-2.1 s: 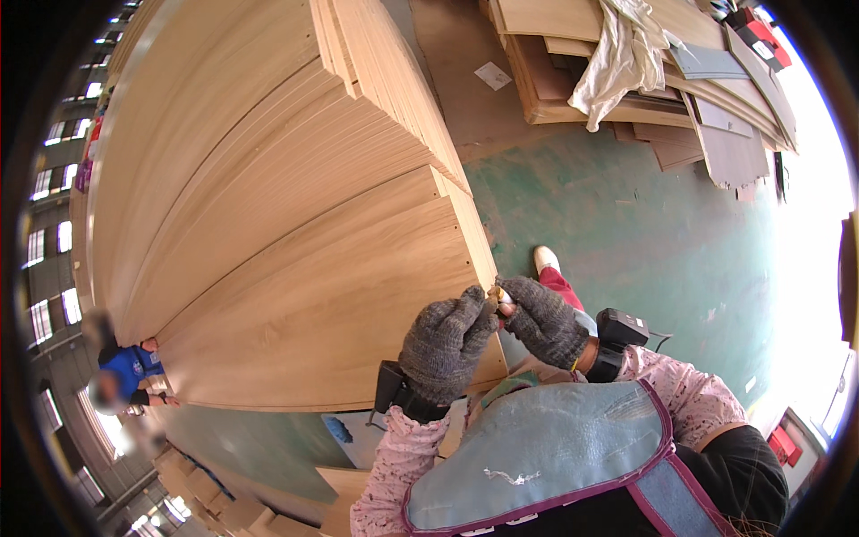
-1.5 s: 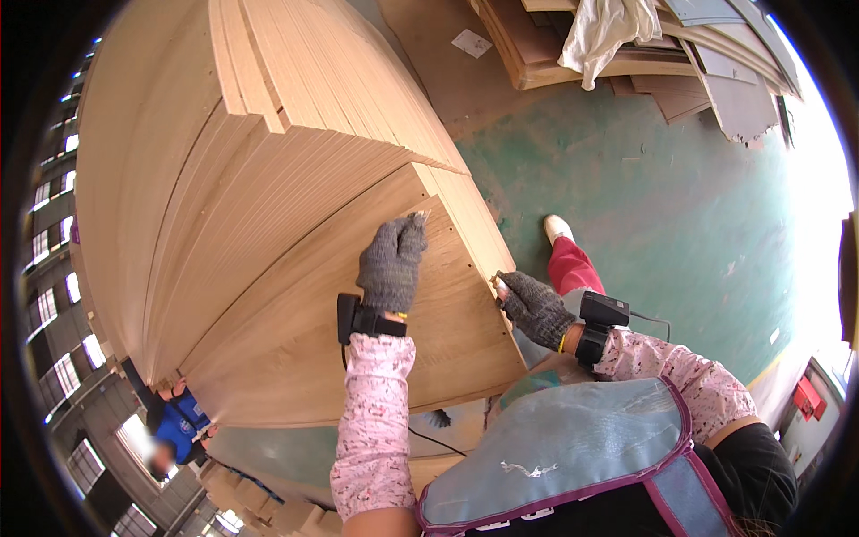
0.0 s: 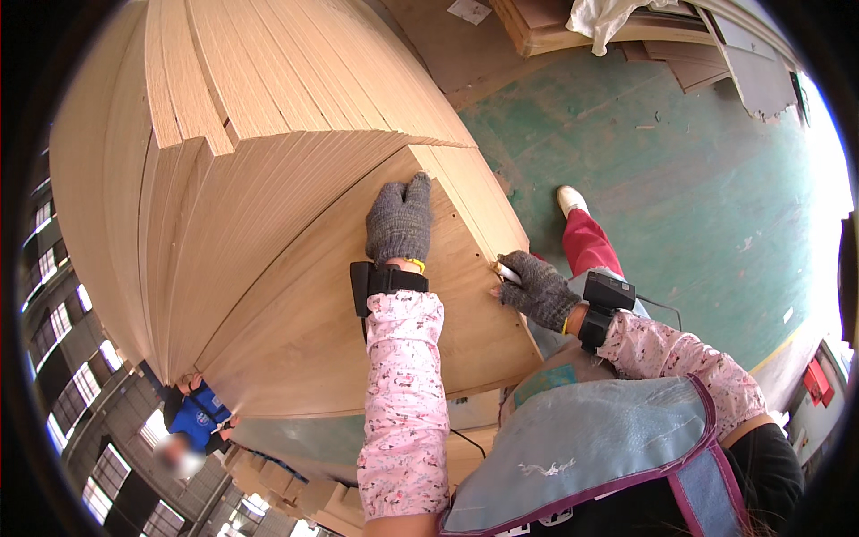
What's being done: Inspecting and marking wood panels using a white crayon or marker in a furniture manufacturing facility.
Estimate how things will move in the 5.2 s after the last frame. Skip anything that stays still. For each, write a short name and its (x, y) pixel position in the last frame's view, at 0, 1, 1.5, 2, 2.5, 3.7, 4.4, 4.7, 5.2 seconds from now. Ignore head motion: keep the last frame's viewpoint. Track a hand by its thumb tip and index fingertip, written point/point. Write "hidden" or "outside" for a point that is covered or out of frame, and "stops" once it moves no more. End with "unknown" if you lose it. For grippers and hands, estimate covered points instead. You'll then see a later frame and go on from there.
small metal scraper blade: hidden (428, 183) (450, 201) (427, 182) (444, 202) (438, 186) (455, 207) (442, 200) (442, 206)
left hand: (423, 178)/(413, 204) (425, 184)/(427, 213) (442, 199)/(444, 221) (424, 184)/(431, 209) (438, 203)/(439, 225) (438, 192)/(421, 209) (453, 207)/(452, 230) (439, 205)/(434, 226) (434, 210)/(419, 228)

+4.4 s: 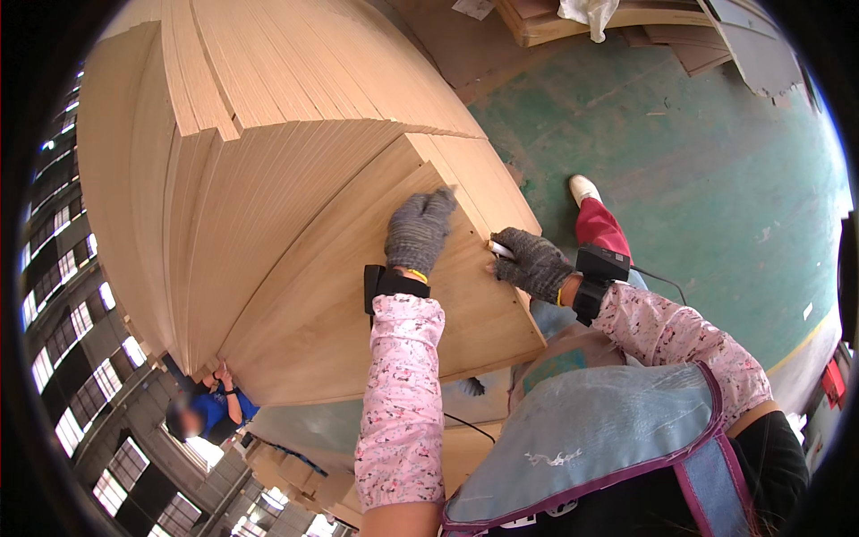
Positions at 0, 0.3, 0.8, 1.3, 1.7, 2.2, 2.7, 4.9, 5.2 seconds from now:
white crayon with tan tip: (501, 250) (500, 249) (501, 250) (503, 250) (503, 250) (504, 251) (502, 253) (578, 251) (582, 249)
small metal scraper blade: (452, 189) (442, 184) (442, 190) (436, 182) (432, 175) (425, 166) (427, 161) hidden hidden
left hand: (449, 188)/(451, 211) (438, 188)/(435, 210) (433, 193)/(422, 212) (435, 192)/(424, 191) (435, 192)/(425, 190) (423, 171)/(413, 177) (420, 172)/(414, 163) (453, 245)/(453, 229) (429, 189)/(426, 169)
right hand: (489, 268)/(496, 244) (489, 269)/(496, 245) (488, 270)/(496, 245) (489, 270)/(497, 246) (489, 268)/(496, 245) (491, 270)/(498, 248) (489, 271)/(496, 250) (570, 259)/(576, 255) (573, 259)/(577, 253)

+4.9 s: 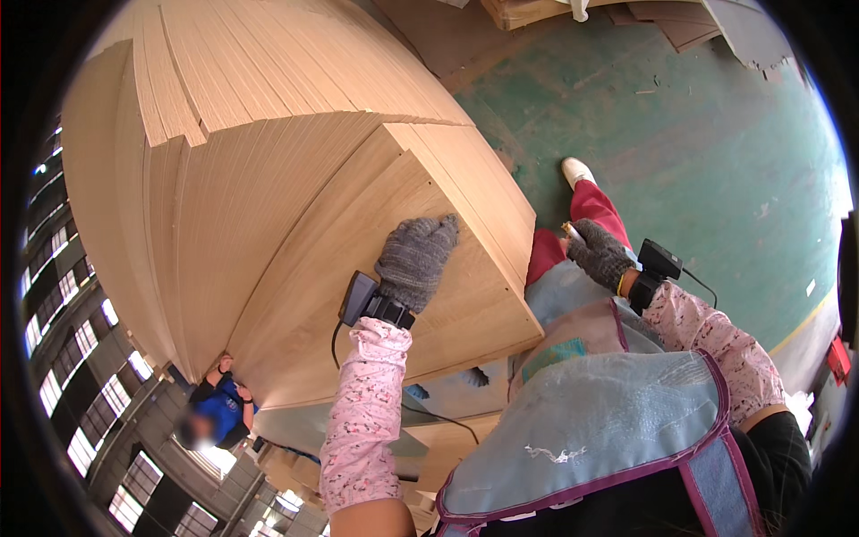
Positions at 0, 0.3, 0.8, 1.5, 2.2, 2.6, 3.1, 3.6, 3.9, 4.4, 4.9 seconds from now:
white crayon with tan tip: (572, 232) (576, 230) (579, 228) (609, 233) (599, 234) (598, 236) (596, 235) (589, 238) (591, 241) (584, 232) (572, 234)
small metal scraper blade: hidden hidden hidden hidden hidden hidden hidden (470, 285) (471, 305) (482, 310) (435, 297)
long wood panel with drilled holes: (336, 309) (336, 309) (336, 309) (336, 309) (336, 309) (336, 309) (336, 309) (336, 309) (336, 309) (336, 309) (331, 332)
left hand: (441, 233)/(441, 217) (413, 178)/(409, 158) (461, 260)/(471, 239) (449, 204)/(448, 195) (459, 268)/(457, 257) (442, 270)/(439, 259) (465, 305)/(462, 287) (470, 308)/(467, 290) (470, 320)/(462, 304) (483, 320)/(476, 316) (442, 314)/(438, 311)
right hand: (564, 241)/(570, 237) (567, 241)/(571, 235) (571, 238)/(576, 232) (599, 236)/(604, 239) (590, 242)/(596, 240) (593, 244)/(596, 239) (589, 243)/(594, 242) (584, 246)/(589, 243) (584, 249)/(589, 248) (578, 242)/(586, 239) (563, 248)/(573, 241)

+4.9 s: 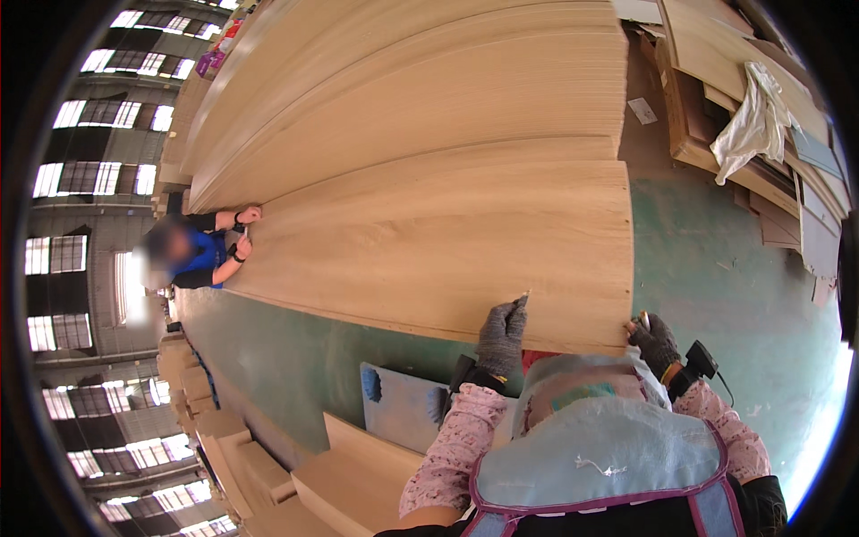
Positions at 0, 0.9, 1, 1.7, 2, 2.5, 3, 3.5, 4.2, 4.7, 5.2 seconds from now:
white crayon with tan tip: (644, 321) (657, 392) (656, 392) (627, 383) (615, 363) stops
small metal scraper blade: (525, 297) (413, 208) (423, 205) (575, 205) (553, 202) (554, 205) (559, 208) (553, 206) (554, 217) stops
long wood panel with drilled holes: (427, 255) (440, 276) (443, 274) (423, 289) stops
left hand: (521, 314)/(515, 310) (408, 215)/(405, 208) (418, 213)/(415, 205) (567, 217)/(573, 211) (543, 215)/(548, 195) (540, 218)/(545, 198) (548, 226)/(558, 198) (542, 225)/(544, 196) (551, 236)/(543, 212) (559, 238)/(555, 209) (554, 239)/(551, 210)
right hand: (635, 326)/(639, 328) (645, 384)/(650, 381) (645, 384)/(650, 381) (608, 385)/(620, 380) (592, 372)/(606, 359) (591, 373)/(605, 360) (590, 371)/(605, 360) (590, 372)/(605, 360) (589, 371)/(600, 365) stops

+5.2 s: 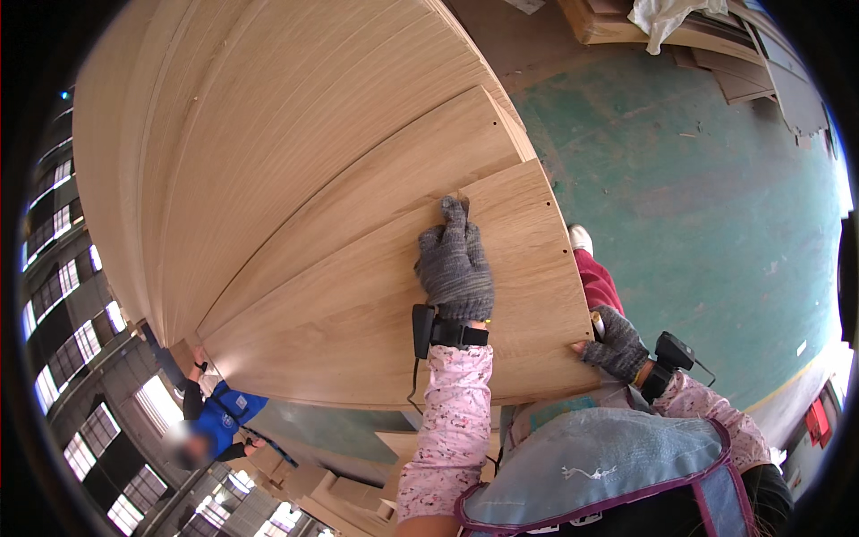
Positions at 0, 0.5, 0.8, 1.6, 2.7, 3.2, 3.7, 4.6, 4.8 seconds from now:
white crayon with tan tip: (597, 325) (598, 325) (598, 323) (601, 327) (599, 328) (600, 330) (600, 331) (559, 239) (503, 233)
small metal scraper blade: (464, 205) (459, 205) (475, 206) (472, 211) (468, 214) (464, 213) (487, 206) (458, 214) (446, 209)
left hand: (471, 229)/(452, 200) (464, 228)/(444, 200) (475, 234)/(462, 202) (470, 232)/(458, 208) (468, 237)/(452, 211) (463, 236)/(453, 211) (478, 221)/(475, 192) (469, 216)/(460, 203) (459, 214)/(455, 202)
right hand: (575, 346)/(585, 329) (576, 347)/(585, 329) (576, 344)/(586, 326) (580, 350)/(585, 325) (579, 351)/(584, 327) (580, 355)/(588, 331) (580, 355)/(587, 331) (561, 246)/(554, 218) (512, 232)/(495, 208)

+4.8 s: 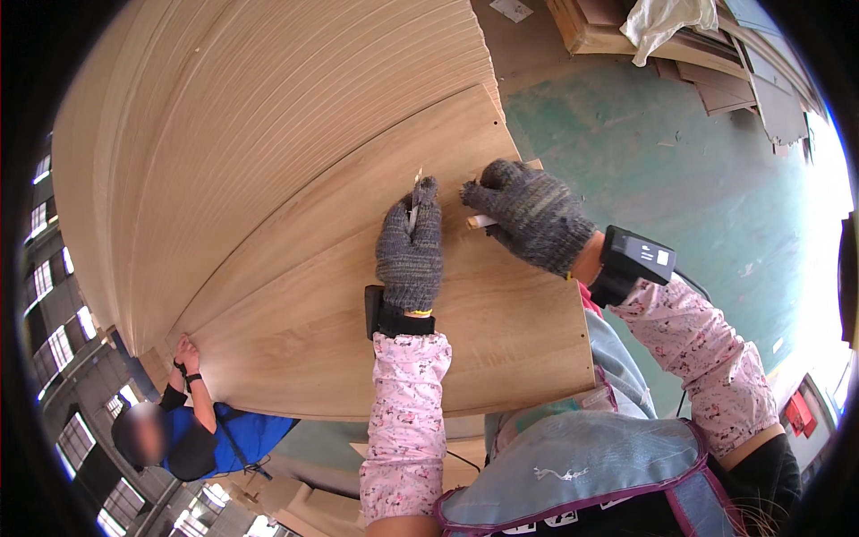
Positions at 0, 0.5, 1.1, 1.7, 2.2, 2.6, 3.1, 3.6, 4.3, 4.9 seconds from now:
white crayon with tan tip: (481, 222) (481, 221) (484, 219) (539, 173) (533, 174) (537, 187) (602, 169) (596, 221) (577, 240) (577, 242)
small metal scraper blade: (416, 196) (421, 199) (418, 198) (418, 180) (482, 197) (468, 205) (423, 217) (439, 164) (452, 161) (454, 162)
left hand: (430, 201)/(427, 189) (436, 202)/(431, 188) (434, 203)/(427, 183) (444, 188)/(456, 173) (494, 211)/(489, 200) (486, 216)/(487, 202) (424, 236)/(427, 220) (434, 175)/(436, 176) (451, 183)/(442, 161) (450, 184)/(443, 153)
right hand: (490, 220)/(472, 193) (479, 217)/(475, 193) (499, 215)/(485, 190) (509, 188)/(509, 173) (500, 187)/(506, 193) (506, 201)/(510, 207) (579, 177)/(586, 177) (581, 228)/(584, 218) (558, 253)/(569, 238) (559, 255)/(569, 236)

